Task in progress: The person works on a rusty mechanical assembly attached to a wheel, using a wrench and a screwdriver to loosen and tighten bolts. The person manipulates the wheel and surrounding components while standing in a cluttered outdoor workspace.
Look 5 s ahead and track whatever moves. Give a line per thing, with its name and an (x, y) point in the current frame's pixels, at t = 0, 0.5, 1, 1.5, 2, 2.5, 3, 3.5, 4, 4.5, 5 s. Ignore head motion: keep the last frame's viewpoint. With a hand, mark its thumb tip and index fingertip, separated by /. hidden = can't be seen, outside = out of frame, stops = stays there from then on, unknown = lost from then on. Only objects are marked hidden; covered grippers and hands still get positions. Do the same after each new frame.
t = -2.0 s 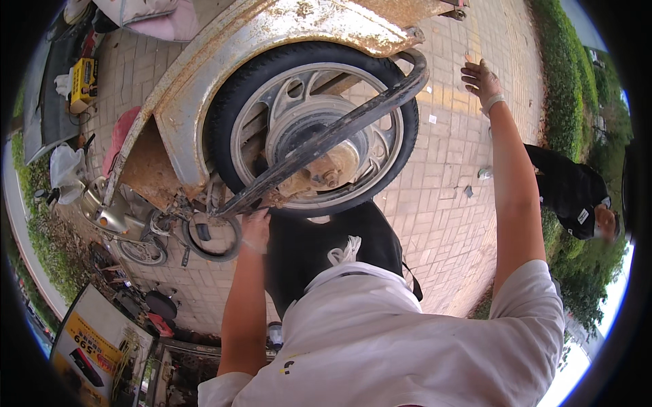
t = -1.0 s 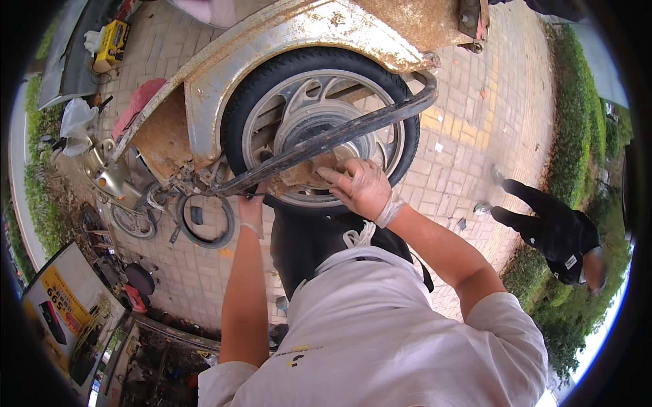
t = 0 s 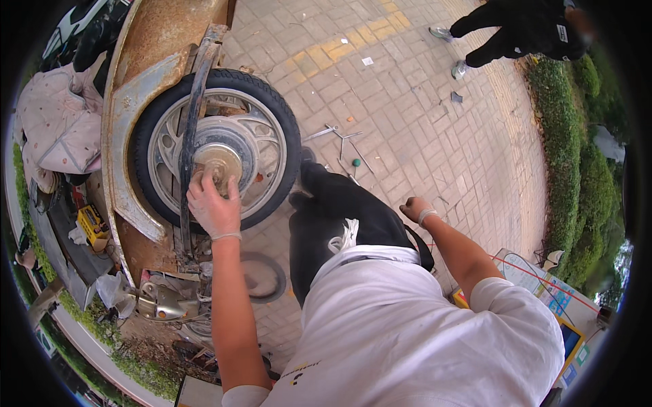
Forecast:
large silver combination wrench: (318, 133) (318, 133) (318, 133) (318, 133) (318, 133) (307, 146) (270, 157) (276, 121) (274, 127) (271, 132) (271, 126)
hub-motor wheel with new black tire: (216, 151) (220, 148) (222, 143) (220, 139) (244, 120) stops
left hand: (227, 181)/(214, 172) (219, 180)/(209, 175) (223, 186)/(207, 187) (214, 188)/(201, 189) (211, 206)/(191, 201) (312, 124)/(273, 135) (324, 129)/(311, 128) (199, 163)/(191, 171) (198, 167)/(187, 174) (194, 177)/(183, 183) (187, 185)/(173, 193)
right hand: (400, 205)/(406, 206) (410, 192)/(415, 195) (394, 122)/(398, 125) (371, 114)/(376, 114) (318, 140)/(318, 139) (312, 146)/(310, 146) (272, 165)/(268, 165) (270, 130)/(264, 133) (269, 136)/(265, 140) (267, 142)/(262, 145) (259, 131)/(253, 136)

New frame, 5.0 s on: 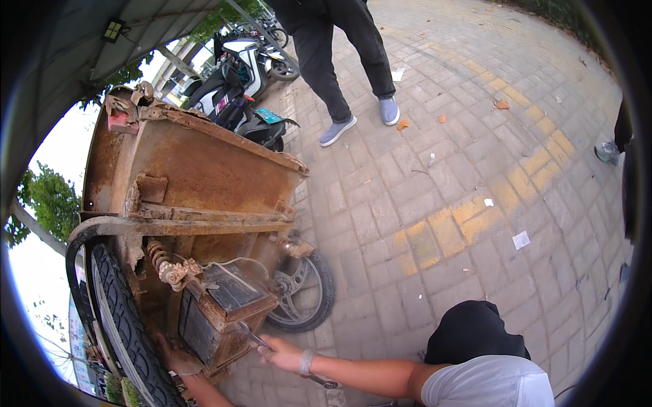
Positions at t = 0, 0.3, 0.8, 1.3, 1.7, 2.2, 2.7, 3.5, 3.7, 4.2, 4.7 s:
large silver combination wrench: (273, 352) (274, 347) (275, 347) (274, 353) (276, 357) (275, 365) (182, 364) (213, 367) (225, 387) (217, 404) (221, 381)
left hand: (157, 338)/(154, 331) (161, 334)/(164, 330) (167, 333)/(163, 327) (172, 332)/(166, 325) (167, 333)/(161, 327) (214, 386)/(194, 368) (35, 266)/(43, 253) (38, 243)/(65, 251) (37, 246)/(65, 253) (39, 250)/(67, 263) (41, 250)/(71, 265)
right hand: (257, 348)/(251, 347) (261, 345)/(255, 345) (262, 346)/(257, 344) (262, 350)/(257, 349) (263, 354)/(259, 353) (265, 362)/(268, 366) (186, 362)/(188, 368) (165, 346)/(169, 354) (182, 362)/(186, 371) (170, 364)/(169, 369) (176, 355)/(174, 366)

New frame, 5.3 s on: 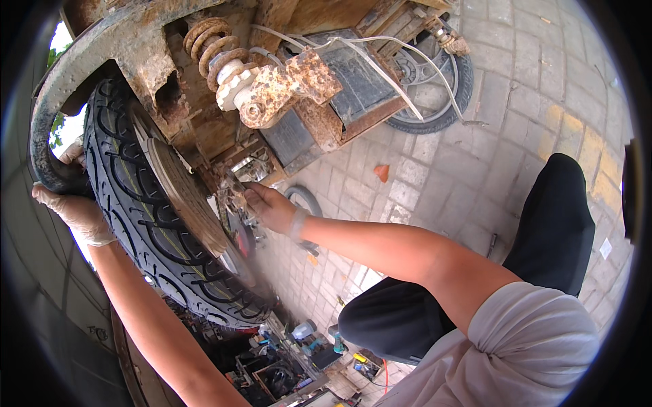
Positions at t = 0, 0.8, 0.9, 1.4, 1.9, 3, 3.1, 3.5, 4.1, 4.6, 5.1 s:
large silver combination wrench: (290, 235) (294, 239) (294, 239) (283, 239) (299, 243) (294, 242) (294, 242) (307, 248) (235, 183) (305, 242) (292, 242)
right hand: (244, 192)/(238, 194) (246, 196)/(240, 186) (247, 196)/(240, 185) (234, 184)/(233, 198) (250, 200)/(247, 198) (247, 195)/(244, 194) (245, 194)/(242, 194) (260, 204)/(254, 204) (238, 194)/(232, 180) (255, 205)/(250, 201) (237, 196)/(236, 196)

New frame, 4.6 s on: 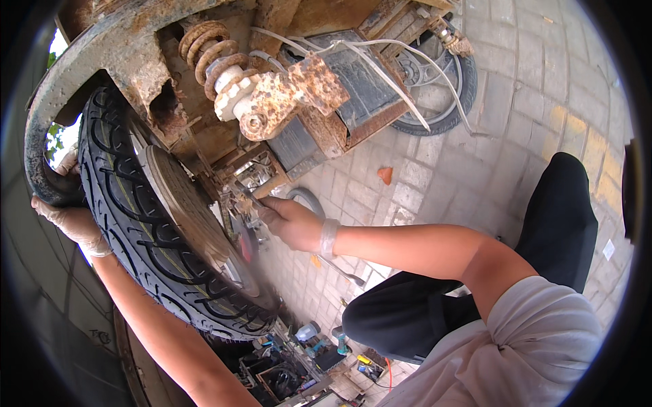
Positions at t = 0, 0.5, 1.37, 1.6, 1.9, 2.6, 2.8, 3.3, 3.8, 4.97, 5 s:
large silver combination wrench: (310, 249) (296, 249) (288, 248) (312, 247) (300, 244) (310, 246) (300, 246) (306, 238) (245, 195) (281, 207) (279, 207)
right hand: (258, 212)/(253, 207) (239, 203)/(238, 202) (236, 198)/(237, 209) (255, 211)/(251, 219) (251, 206)/(246, 196) (261, 209)/(254, 202) (246, 205)/(239, 195) (246, 200)/(247, 215) (244, 202)/(239, 196) (307, 238)/(314, 239) (304, 239)/(309, 239)

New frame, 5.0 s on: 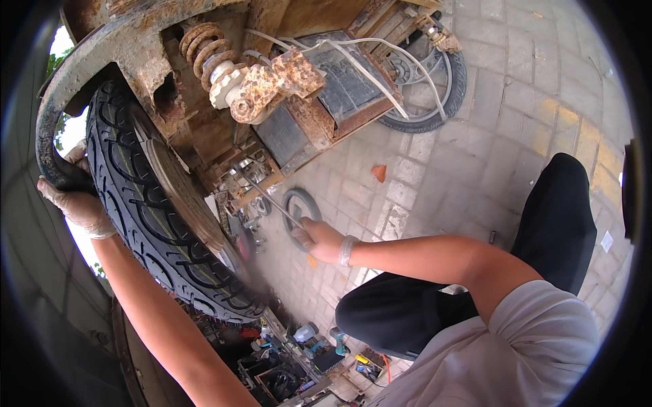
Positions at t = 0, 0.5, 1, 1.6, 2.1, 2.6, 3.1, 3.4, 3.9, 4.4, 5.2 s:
large silver combination wrench: (272, 200) (257, 214) (257, 212) (283, 214) (256, 209) (253, 205) (265, 204) (275, 206) (253, 202) (246, 196) hidden
left hand: (40, 181)/(82, 137) (38, 185)/(79, 140) (41, 182)/(84, 139) (47, 175)/(86, 143) (39, 187)/(80, 146) (45, 184)/(83, 146) (50, 178)/(81, 149) (44, 189)/(80, 148) (41, 194)/(76, 150) (41, 193)/(74, 151) (40, 171)/(80, 129)
right hand: (296, 232)/(302, 232) (276, 244)/(278, 241) (274, 242)/(281, 241) (308, 242)/(320, 244) (274, 236)/(280, 233) (268, 237)/(276, 236) (287, 240)/(300, 238) (294, 229)/(301, 230) (267, 229)/(274, 227) (256, 216)/(262, 216) (267, 213)/(266, 214)

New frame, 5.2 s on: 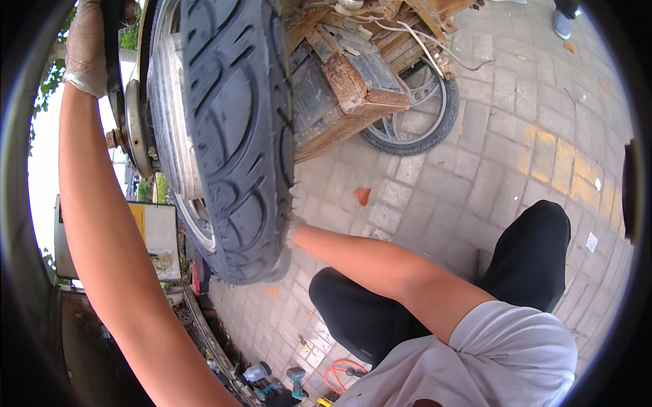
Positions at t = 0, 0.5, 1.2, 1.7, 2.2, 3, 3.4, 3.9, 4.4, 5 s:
large silver combination wrench: hidden hidden (229, 160) (233, 168) (240, 166) (282, 195) (352, 234) (502, 308) (186, 234) (160, 164)
right hand: (250, 204)/(247, 206) (249, 201)/(246, 201) (238, 206)/(240, 203) (238, 201)/(241, 204) (243, 207)/(244, 210) (267, 213)/(280, 222) (306, 194)/(316, 204) (475, 377)/(474, 379) (151, 326)/(232, 374) (123, 188)/(156, 221)

